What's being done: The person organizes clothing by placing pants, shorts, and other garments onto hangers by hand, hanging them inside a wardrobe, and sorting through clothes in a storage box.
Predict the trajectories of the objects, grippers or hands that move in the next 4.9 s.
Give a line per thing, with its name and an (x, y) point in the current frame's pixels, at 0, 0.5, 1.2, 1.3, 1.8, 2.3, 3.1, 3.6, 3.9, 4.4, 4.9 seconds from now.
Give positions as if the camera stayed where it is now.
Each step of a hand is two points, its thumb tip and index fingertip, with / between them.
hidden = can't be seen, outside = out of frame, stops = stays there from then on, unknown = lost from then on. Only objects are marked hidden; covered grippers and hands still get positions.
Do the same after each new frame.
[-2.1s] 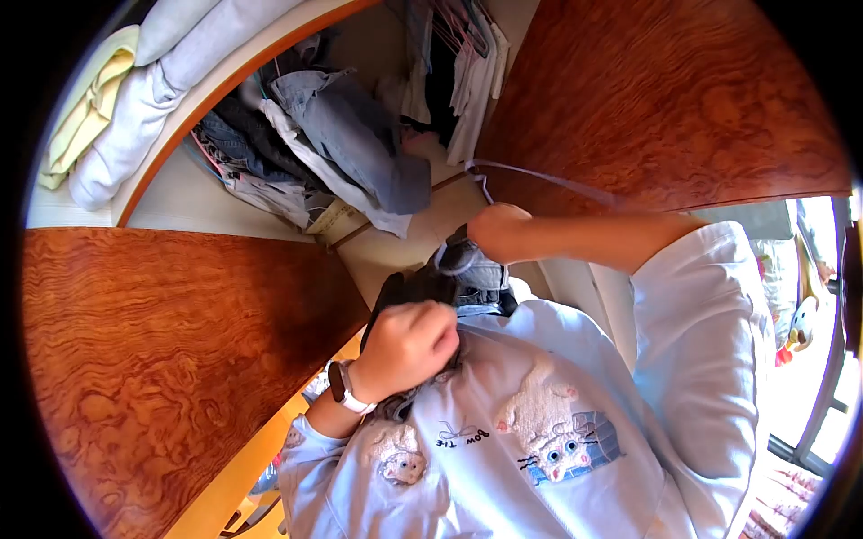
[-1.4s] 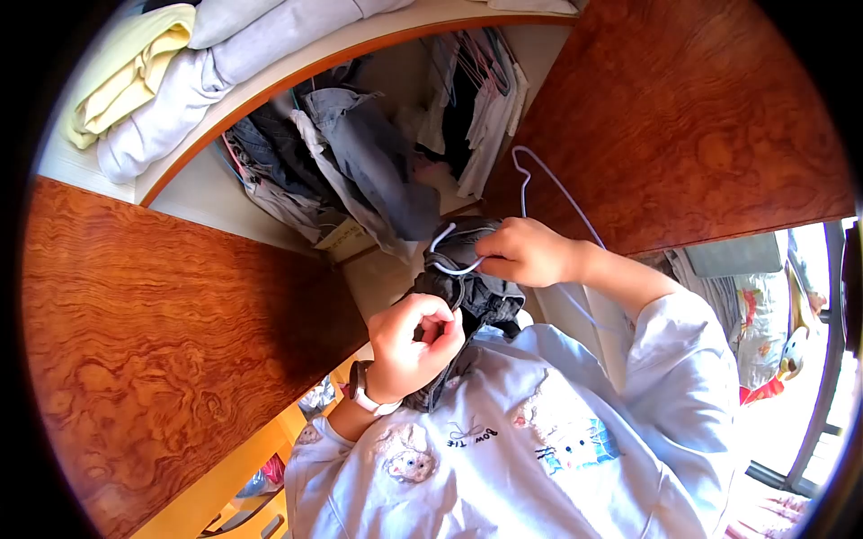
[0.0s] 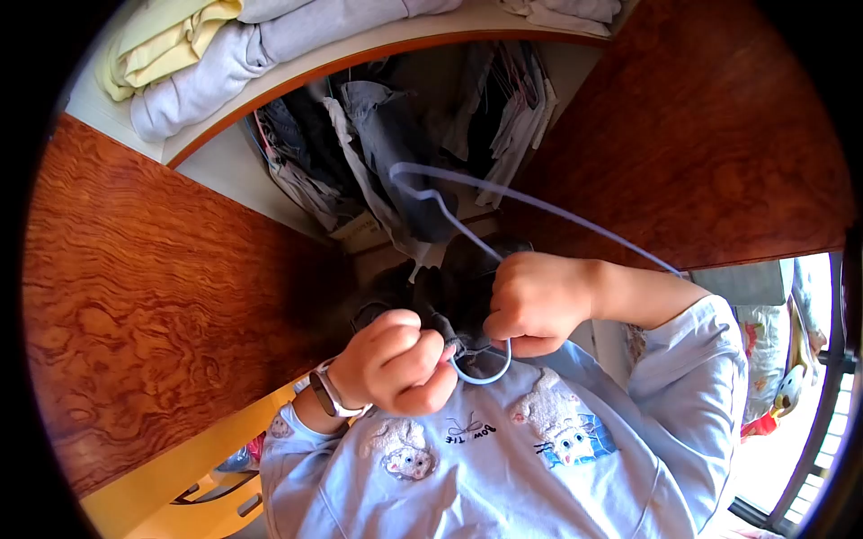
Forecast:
dark gray denim shorts: (438, 296) (440, 304) (443, 268) (439, 263) (464, 237) (470, 227) (393, 259) (385, 277) (379, 267) (405, 242) (407, 178)
pale lavender hanger: (519, 243) (540, 187) (530, 217) (534, 215) (516, 226) (526, 208) (465, 264) (458, 287) (509, 278) (495, 243) (487, 152)
left hand: (443, 345)/(445, 367) (424, 359)/(421, 386) (404, 283)/(401, 274) (390, 271)/(389, 236) (395, 286)/(398, 258) (417, 288)/(404, 242) (303, 297)/(292, 276) (286, 276)/(280, 262) (273, 261)/(266, 255) (370, 239)/(362, 194) (353, 154)/(326, 139)
right hand: (502, 339)/(521, 323) (540, 286)/(548, 271) (458, 207)/(467, 208) (465, 199)/(477, 200) (489, 112)/(529, 148) (529, 95)/(548, 126) (494, 214)/(489, 209) (487, 264)/(475, 254) (481, 263)/(477, 244) (468, 247)/(451, 218) (419, 238)/(449, 209)

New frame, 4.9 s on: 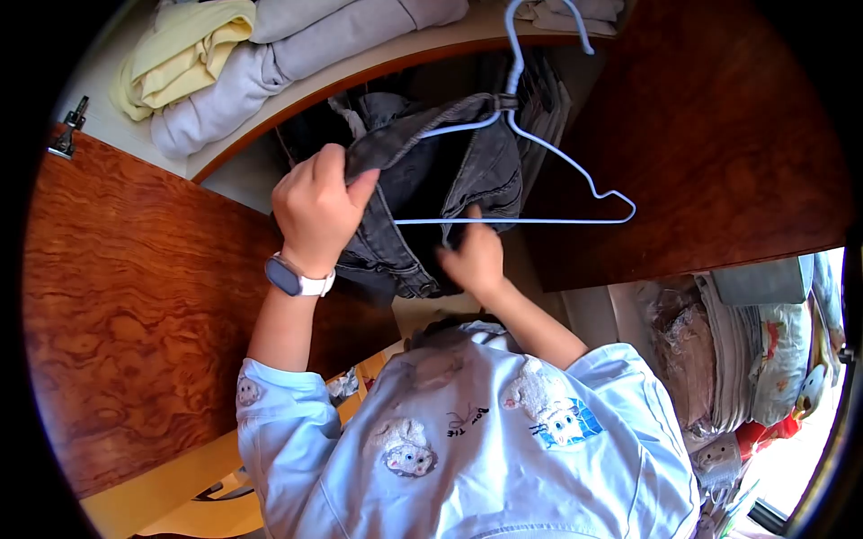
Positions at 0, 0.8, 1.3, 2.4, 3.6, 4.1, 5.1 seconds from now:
dark gray denim shorts: (425, 189) (462, 217) (456, 258) (386, 215) (344, 148) (344, 151) hidden
pale lavender hanger: (499, 162) (411, 183) (459, 229) (358, 181) hidden hidden hidden
bright blue hanger: hidden hidden hidden (496, 96) (496, 96) (511, 80) (530, 346)
left hand: (371, 170)/(344, 157) (321, 232)/(305, 221) (424, 307)/(411, 307) (383, 278)/(375, 247) (352, 143)/(335, 135) (416, 293)/(400, 277) (530, 339)/(538, 332)
right hand: (440, 246)/(468, 217) (605, 171)/(601, 172) (481, 206)/(477, 213) (418, 109)/(435, 87) (428, 102)/(438, 92) (531, 96)/(532, 95) (498, 435)/(512, 419)

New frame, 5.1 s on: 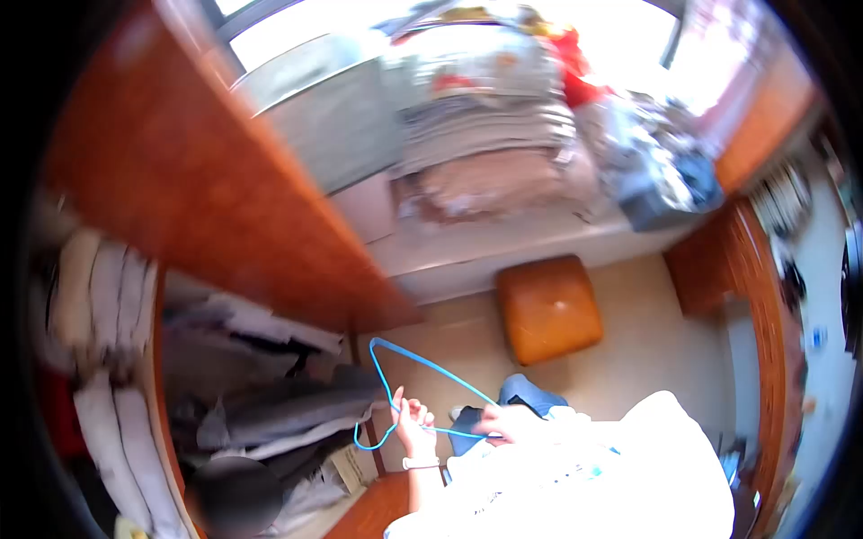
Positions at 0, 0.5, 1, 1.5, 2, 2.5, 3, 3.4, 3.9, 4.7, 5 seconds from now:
bright blue hanger: (418, 393) (693, 311) (743, 335) (757, 314) (739, 234) (756, 192) (750, 410) (753, 280) (732, 347) (757, 322) (741, 354)
blue jeans: (696, 178) (696, 178) (696, 178) (689, 188) (740, 161) (754, 252) (719, 313) (710, 367) (715, 397) (745, 369) (738, 395)
left hand: (404, 399)/(401, 388) (718, 313)/(718, 309) (711, 207)/(697, 195) (693, 161)/(681, 157) (747, 143)/(745, 140) (818, 328)/(809, 335) (737, 311)/(730, 307) (731, 365)/(724, 349) (736, 410)/(730, 393) (771, 405)/(759, 383) (771, 404)/(757, 384)
right hand: (494, 446)/(478, 431) (673, 373)/(698, 349) (731, 347)/(736, 338) (746, 308)/(742, 304) (748, 250)/(740, 246) (752, 209)/(745, 203) (778, 358)/(771, 361) (768, 336)/(751, 320) (759, 395)/(749, 368) (768, 321)/(762, 314) (771, 309)/(774, 303)

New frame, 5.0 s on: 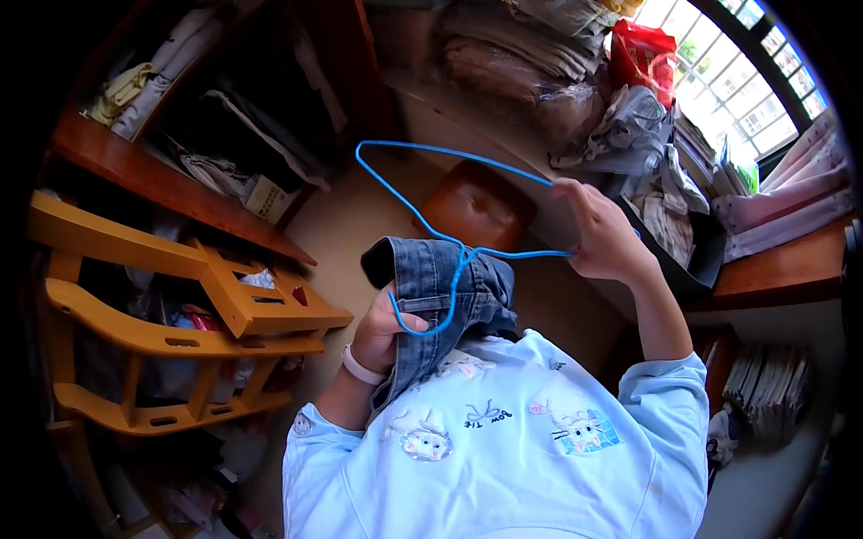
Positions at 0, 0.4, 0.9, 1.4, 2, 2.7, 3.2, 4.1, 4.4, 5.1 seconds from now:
bright blue hanger: (465, 216) (471, 199) (440, 153) (510, 114) (468, 107) (480, 97) (486, 48) (381, 80) (372, 82) (292, 110)
blue jeans: (438, 299) (431, 268) (393, 229) (401, 240) (415, 233) (448, 188) (436, 135) (423, 190) (344, 176) (278, 126)
left hand: (426, 325)/(443, 271) (421, 323)/(443, 261) (402, 235)/(397, 205) (349, 201)/(315, 199) (380, 187)/(384, 191) (401, 207)/(388, 148) (380, 227)/(383, 163) (356, 216)/(377, 206) (296, 193)/(318, 186) (198, 161)/(207, 175)
right hand: (575, 240)/(562, 193) (584, 232)/(560, 180) (489, 243)/(510, 185) (503, 228)/(554, 175) (505, 215)/(543, 159) (517, 199)/(536, 139) (434, 108)/(485, 99) (315, 202)/(359, 196) (333, 175)/(346, 162) (381, 115)/(368, 118)

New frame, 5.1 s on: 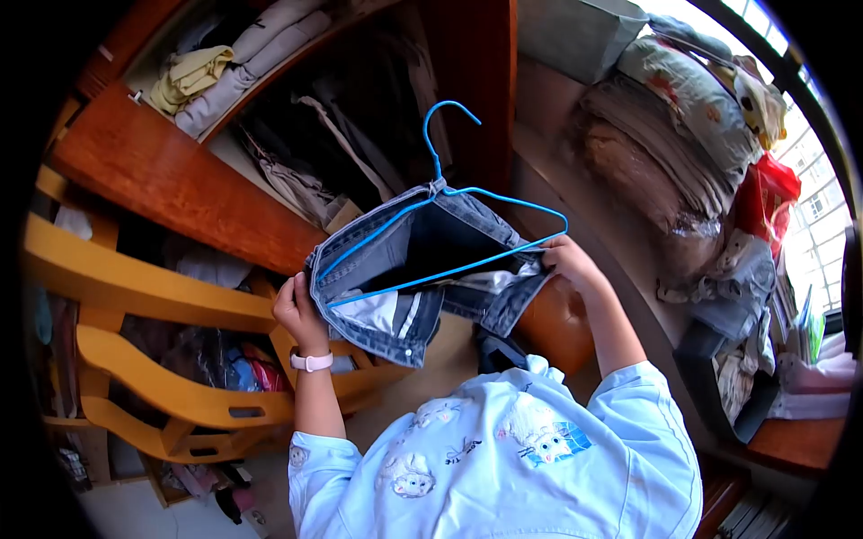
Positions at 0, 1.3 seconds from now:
bright blue hanger: (438, 229) (358, 76)
blue jeans: (425, 269) (362, 91)
left hand: (295, 273)/(306, 286) (290, 124)/(299, 125)
right hand: (543, 262)/(526, 260) (428, 42)/(419, 36)

